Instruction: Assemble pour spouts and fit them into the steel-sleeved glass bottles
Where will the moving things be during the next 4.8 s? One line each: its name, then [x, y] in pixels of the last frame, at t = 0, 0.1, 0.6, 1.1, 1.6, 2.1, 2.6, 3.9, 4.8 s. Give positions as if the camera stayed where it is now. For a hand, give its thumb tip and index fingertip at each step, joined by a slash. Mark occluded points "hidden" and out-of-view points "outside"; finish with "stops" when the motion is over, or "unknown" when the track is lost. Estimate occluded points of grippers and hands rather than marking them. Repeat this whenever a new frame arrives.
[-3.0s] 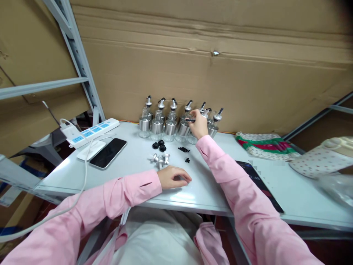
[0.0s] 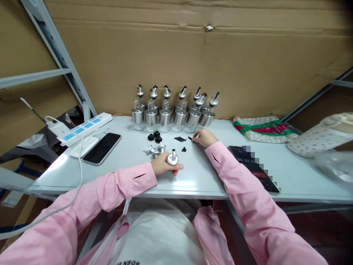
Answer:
black spout lever: [191, 139] [192, 139] [191, 139] [184, 138] [181, 140] [180, 139] stops
small black spout tip: [174, 150] [174, 150] [174, 150] [173, 150] [174, 150] [174, 150] [175, 147] [195, 127] [188, 143]
right hand: [193, 139]/[193, 139] [194, 139]/[194, 139] [195, 137]/[194, 138] [192, 137]/[184, 139] [188, 139]/[178, 140] [184, 141]/[175, 142] [181, 136]/[176, 137] [194, 125]/[196, 133] [191, 143]/[187, 144]

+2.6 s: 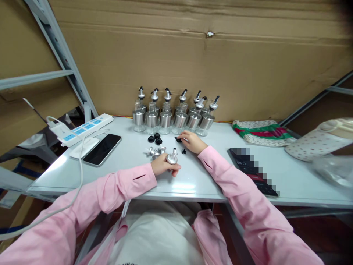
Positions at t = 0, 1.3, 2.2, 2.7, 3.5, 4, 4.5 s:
small black spout tip: [175, 149] [195, 129] [187, 145] [187, 149] [185, 150] stops
left hand: [185, 169]/[173, 172] [184, 171]/[172, 171] [184, 170]/[173, 172] [185, 170]/[173, 172] [185, 170]/[173, 171] [186, 170]/[173, 171] [180, 170]/[166, 167]
right hand: [180, 138]/[176, 139] [194, 127]/[196, 135] [191, 146]/[187, 146] [190, 149]/[187, 149] [189, 151]/[184, 151] [187, 155]/[181, 152] [175, 156]/[169, 153]

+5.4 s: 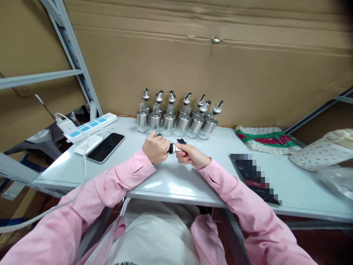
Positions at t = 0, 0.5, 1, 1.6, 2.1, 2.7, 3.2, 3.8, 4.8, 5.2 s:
steel-sleeved glass bottle: [196, 124] [196, 124] [196, 124] [196, 124] [196, 124] [196, 124] [196, 124] [196, 124] [203, 123] [196, 157]
silver pour spout: [174, 149] [180, 143] [179, 144] [189, 133] [189, 135] [169, 158] [159, 158] stops
silver pour spout: [205, 107] [205, 107] [205, 107] [205, 107] [205, 107] [205, 107] [205, 107] [205, 107] [216, 101] [214, 129]
black spout lever: [208, 102] [208, 102] [208, 102] [208, 102] [208, 102] [208, 102] [208, 102] [208, 102] [220, 96] [219, 121]
black rubber stopper: [170, 149] [174, 144] [173, 144] [152, 127] [152, 135] stops
left hand: [166, 147]/[164, 148] [171, 143]/[169, 149] [174, 145]/[171, 146] [150, 129]/[153, 125] [148, 136]/[154, 131] [152, 137]/[156, 134] [157, 146]/[161, 137] [162, 169]/[168, 155] [176, 186]/[185, 182] [183, 185]/[178, 151]
right hand: [174, 142]/[183, 154] [180, 147]/[179, 144] [178, 148]/[180, 146] [193, 130]/[191, 143] [192, 132]/[190, 145] [173, 157]/[170, 158] [171, 158]/[171, 159] [178, 145]/[176, 140] [210, 105]/[216, 100] [211, 131]/[208, 123]

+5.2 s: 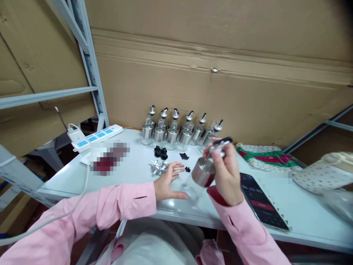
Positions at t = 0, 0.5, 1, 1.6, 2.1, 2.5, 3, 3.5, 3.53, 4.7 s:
steel-sleeved glass bottle: [202, 174] [182, 184] [182, 183] [184, 184] [186, 182] [215, 141] [207, 143] [200, 140] stops
silver pour spout: [218, 148] [193, 165] [194, 158] [230, 179] [215, 177] [242, 128] [208, 129] [190, 159] [186, 163] [181, 182]
black spout lever: [222, 141] [197, 159] [194, 151] [229, 173] [209, 171] [236, 124] [205, 128] [184, 157] [181, 161] [181, 179]
left hand: [188, 202]/[182, 166] [187, 205]/[191, 183] [188, 206]/[191, 182] [187, 206]/[191, 183] [186, 209]/[191, 174] [188, 199]/[188, 180] [189, 196]/[188, 181] [189, 191]/[189, 176] [189, 190]/[189, 179] [187, 198]/[176, 197]
right hand: [215, 150]/[212, 142] [190, 170]/[185, 162] [193, 160]/[188, 160] [208, 167]/[220, 173] [198, 172]/[201, 171] [223, 128]/[230, 126] [202, 131]/[204, 129] [177, 160]/[183, 161] [175, 165]/[181, 165] [168, 189]/[179, 176]

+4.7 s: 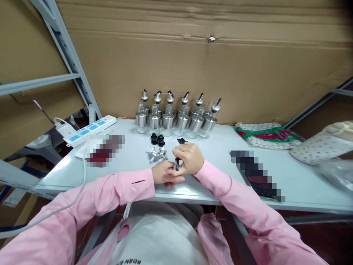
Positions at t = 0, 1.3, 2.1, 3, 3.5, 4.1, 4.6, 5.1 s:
black spout lever: [177, 163] [191, 140] [189, 140] [185, 140] stops
left hand: [184, 180]/[173, 181] [187, 182]/[179, 175] [187, 182]/[179, 176] [184, 173]/[179, 172] [181, 168]/[177, 172] [186, 181]/[180, 172] [183, 177]/[179, 167] [184, 178]/[181, 172]
right hand: [165, 174]/[175, 160] [193, 143]/[192, 143] [193, 144]/[187, 142] [192, 140]/[184, 133] [188, 134]/[184, 130] unknown

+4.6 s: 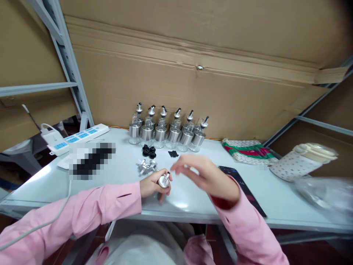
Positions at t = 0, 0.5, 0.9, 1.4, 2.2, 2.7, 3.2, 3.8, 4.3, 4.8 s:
small black spout tip: [168, 173] [168, 174] [167, 172] [167, 170] [178, 156] [178, 164] [177, 164] [178, 165] stops
left hand: [171, 193]/[169, 181] [173, 193]/[171, 187] [174, 193]/[173, 190] [174, 185]/[169, 185] [175, 187]/[170, 186] [175, 188]/[171, 187] stops
right hand: [178, 182]/[170, 184] [168, 170]/[168, 175] [166, 169]/[168, 177] [169, 169]/[170, 173] [180, 157]/[177, 158] [185, 165]/[179, 165] [184, 165]/[176, 163] [184, 166]/[177, 165] [184, 169]/[173, 162] [180, 171]/[174, 169]

